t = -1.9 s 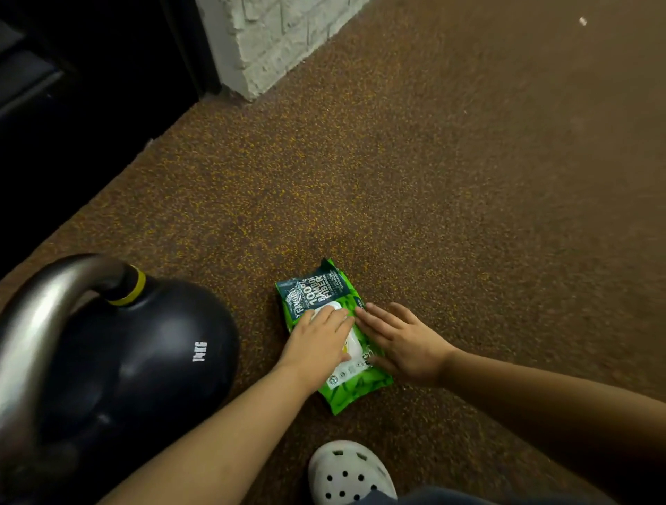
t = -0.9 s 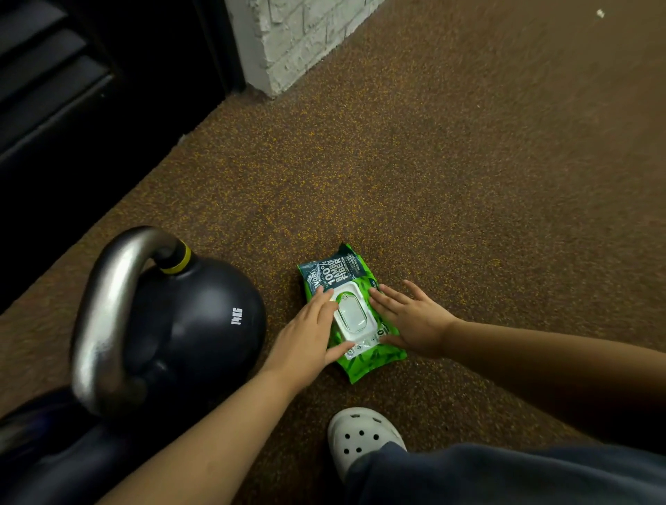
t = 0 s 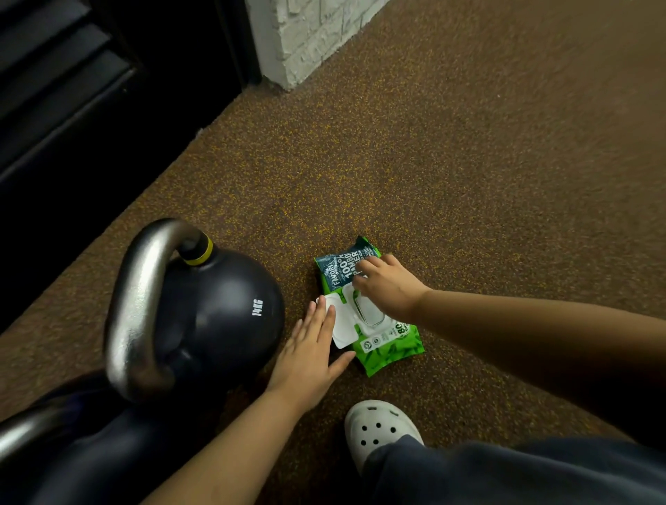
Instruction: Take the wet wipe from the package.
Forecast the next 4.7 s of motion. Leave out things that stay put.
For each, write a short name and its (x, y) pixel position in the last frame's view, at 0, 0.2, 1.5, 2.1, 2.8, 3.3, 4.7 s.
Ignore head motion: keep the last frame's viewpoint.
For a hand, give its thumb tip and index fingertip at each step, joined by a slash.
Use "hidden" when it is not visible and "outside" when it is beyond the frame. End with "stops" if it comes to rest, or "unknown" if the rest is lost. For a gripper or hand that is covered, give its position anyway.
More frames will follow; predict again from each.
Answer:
white wet wipe: hidden hidden hidden hidden (378, 297) (375, 269) (407, 252)
left hand: (353, 346)/(330, 298) (361, 342)/(338, 296) (362, 356)/(370, 314) (365, 349)/(372, 312) (366, 354)/(372, 312) (373, 333)/(360, 306) (379, 305)/(374, 305)
right hand: (360, 286)/(354, 279) (366, 286)/(361, 284) (366, 304)/(366, 300) (378, 306)/(373, 303) (388, 270)/(382, 264) (398, 190)/(404, 189) (408, 177)/(408, 177)

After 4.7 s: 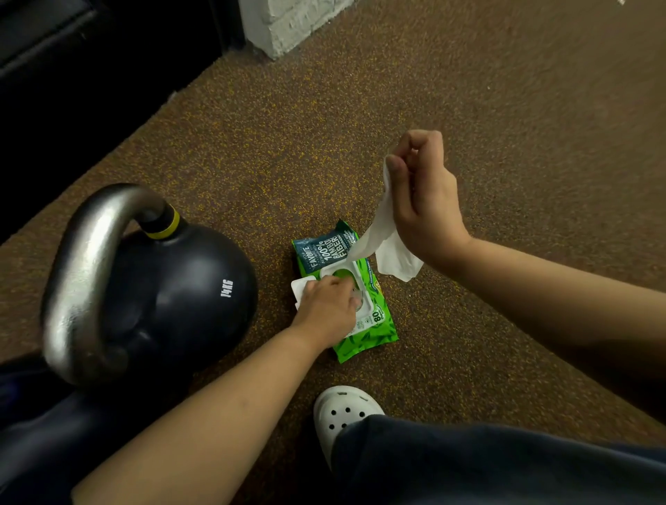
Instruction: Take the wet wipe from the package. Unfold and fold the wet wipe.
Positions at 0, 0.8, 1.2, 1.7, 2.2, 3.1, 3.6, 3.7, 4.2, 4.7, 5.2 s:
white wet wipe: (387, 237) (354, 222) (354, 222) (348, 190) (325, 217) (278, 181) (174, 252) (114, 249) hidden hidden hidden
left hand: (355, 291)/(351, 291) (352, 312)/(336, 267) (373, 335)/(340, 282) (375, 321)/(352, 282) (385, 322)/(356, 274) (254, 212)/(257, 206) (69, 194)/(127, 214) outside/(42, 191) unknown
right hand: (395, 157)/(394, 158) (378, 173)/(379, 170) (379, 174)/(379, 171) (371, 148)/(369, 148) (339, 174)/(343, 171) (258, 96)/(260, 105) (253, 294)/(150, 153) (227, 295)/(105, 134) unknown

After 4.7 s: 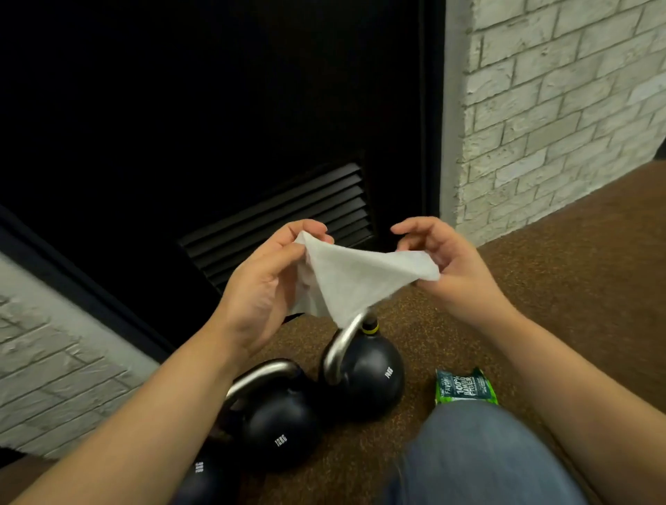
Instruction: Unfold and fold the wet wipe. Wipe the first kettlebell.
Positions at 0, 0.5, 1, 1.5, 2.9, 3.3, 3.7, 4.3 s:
white wet wipe: (356, 274) (345, 278) (327, 289) (349, 315) (340, 309) (352, 310) (351, 309) (358, 296)
left hand: (312, 242)/(330, 235) (301, 254)/(315, 249) (278, 273)/(290, 263) (309, 296)/(331, 298) (331, 297)/(342, 291) (342, 298)/(342, 285) (338, 291)/(339, 278) (365, 295)/(368, 280)
right hand: (389, 275)/(389, 232) (384, 251)/(375, 241) (367, 261)/(356, 253) (382, 287)/(359, 290) (333, 337)/(339, 289) (365, 320)/(355, 301) (361, 311)/(349, 301) (363, 288)/(360, 280)

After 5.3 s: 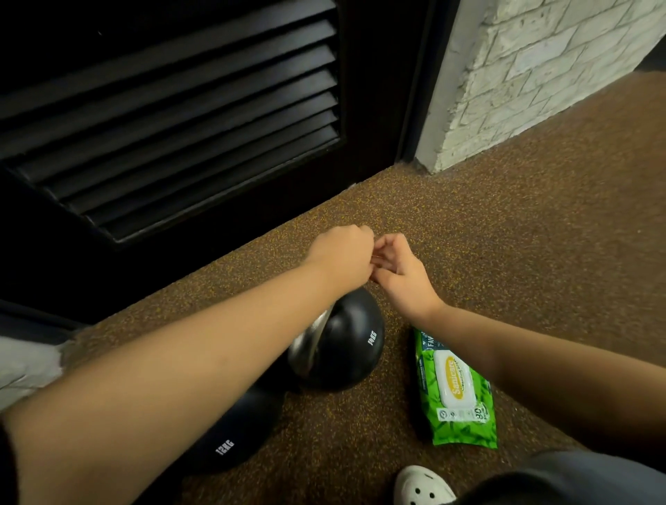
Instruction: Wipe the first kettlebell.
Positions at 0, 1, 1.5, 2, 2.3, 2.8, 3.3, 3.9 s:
white wet wipe: hidden (359, 253) (358, 279) (359, 265) (331, 315) (352, 265) (367, 274) (317, 329)
left hand: (368, 256)/(359, 237) (355, 243)/(361, 257) (364, 268)/(362, 276) (354, 278)/(358, 242) (324, 344)/(327, 299) (352, 284)/(348, 245) (364, 257)/(353, 258) (314, 361)/(326, 316)
right hand: (373, 276)/(372, 251) (342, 338)/(363, 292) stops

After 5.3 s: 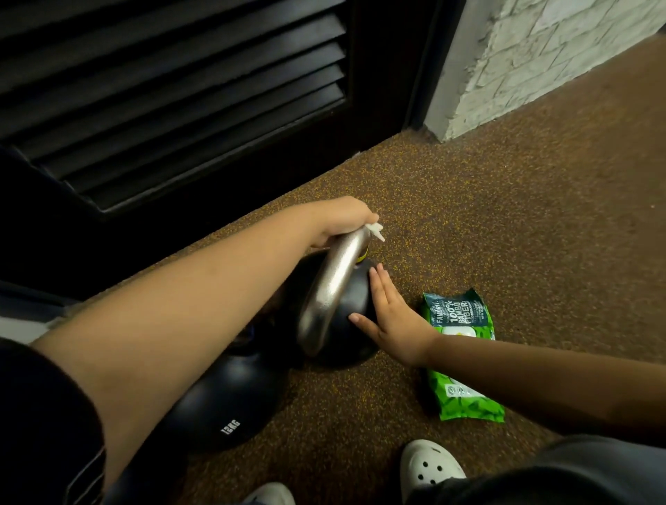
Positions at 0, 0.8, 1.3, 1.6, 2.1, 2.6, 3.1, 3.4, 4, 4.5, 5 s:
white wet wipe: (374, 230) (346, 265) (363, 240) (371, 227) (343, 258) (301, 326) (318, 314) (358, 245) (369, 224) (321, 289) (301, 349)
left hand: (378, 224)/(369, 238) (344, 319)/(348, 262) (369, 244)/(363, 208) (380, 217)/(380, 233) (338, 247)/(344, 235) (314, 326)/(323, 309) (327, 326)/(313, 279) (355, 241)/(351, 217) (369, 209)/(369, 223) (320, 281)/(333, 265) (313, 345)/(309, 320)

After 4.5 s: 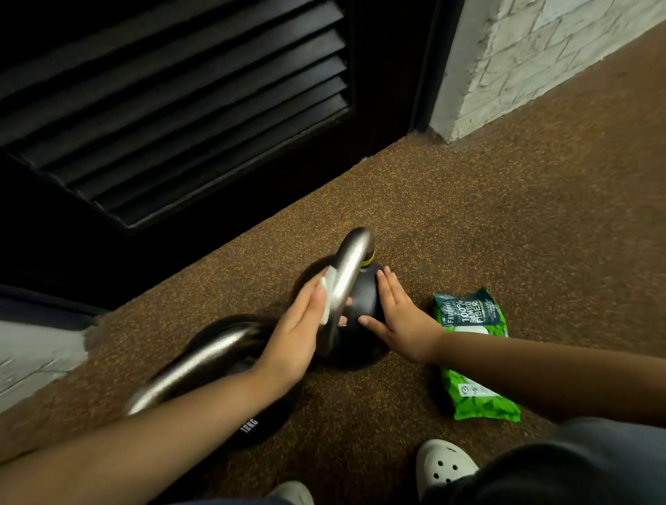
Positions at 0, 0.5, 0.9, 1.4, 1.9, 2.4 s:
white wet wipe: (328, 293) (312, 349) (330, 321) (318, 309) (362, 248) (375, 238)
left hand: (326, 284)/(339, 269) (321, 345)/(320, 322) (323, 333)/(317, 284) (307, 288)/(294, 233) (311, 331)/(318, 281) (315, 355)/(322, 294)
right hand: (360, 317)/(380, 271) (360, 318)/(379, 270) (373, 296)/(386, 259) (323, 312)/(318, 262) (344, 255)/(370, 245) (394, 212)/(372, 235)

